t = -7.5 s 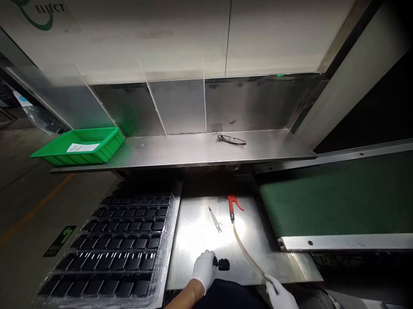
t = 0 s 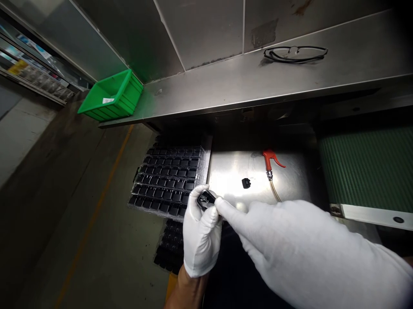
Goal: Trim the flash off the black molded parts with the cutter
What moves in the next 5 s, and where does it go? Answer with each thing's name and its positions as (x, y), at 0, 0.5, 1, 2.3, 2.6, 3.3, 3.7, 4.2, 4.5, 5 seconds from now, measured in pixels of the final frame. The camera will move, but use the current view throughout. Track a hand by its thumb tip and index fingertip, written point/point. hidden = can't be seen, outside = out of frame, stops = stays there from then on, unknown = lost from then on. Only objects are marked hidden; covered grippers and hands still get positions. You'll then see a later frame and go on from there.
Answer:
black molded plastic part: (206, 200) (203, 198) hidden (225, 200) (229, 197) (242, 186) stops
black molded plastic part: (246, 183) (246, 183) (246, 183) (246, 183) (246, 183) (241, 170) (249, 192) (250, 203) (251, 211) (256, 210)
cutter knife with cream handle: hidden (234, 219) (266, 235) (271, 223) (279, 225) (301, 234) (295, 232) (285, 232) (284, 239) (278, 236)
left hand: (215, 203)/(205, 187) (204, 201)/(201, 182) unknown

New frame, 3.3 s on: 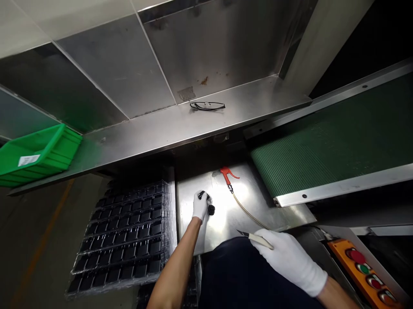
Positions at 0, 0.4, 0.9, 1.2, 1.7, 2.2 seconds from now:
black molded plastic part: (203, 196) (200, 219) (201, 230) (202, 238) (206, 236) (208, 234)
cutter knife with cream handle: (257, 239) (244, 241) (233, 245) (233, 254) (229, 252) (219, 264)
left hand: (207, 189)/(208, 192) (196, 203)/(206, 217) unknown
right hand: (256, 238)/(258, 249) (244, 236)/(231, 220) (233, 237)/(218, 223) (229, 244)/(216, 226) (226, 240)/(214, 228) (218, 251)/(212, 248)

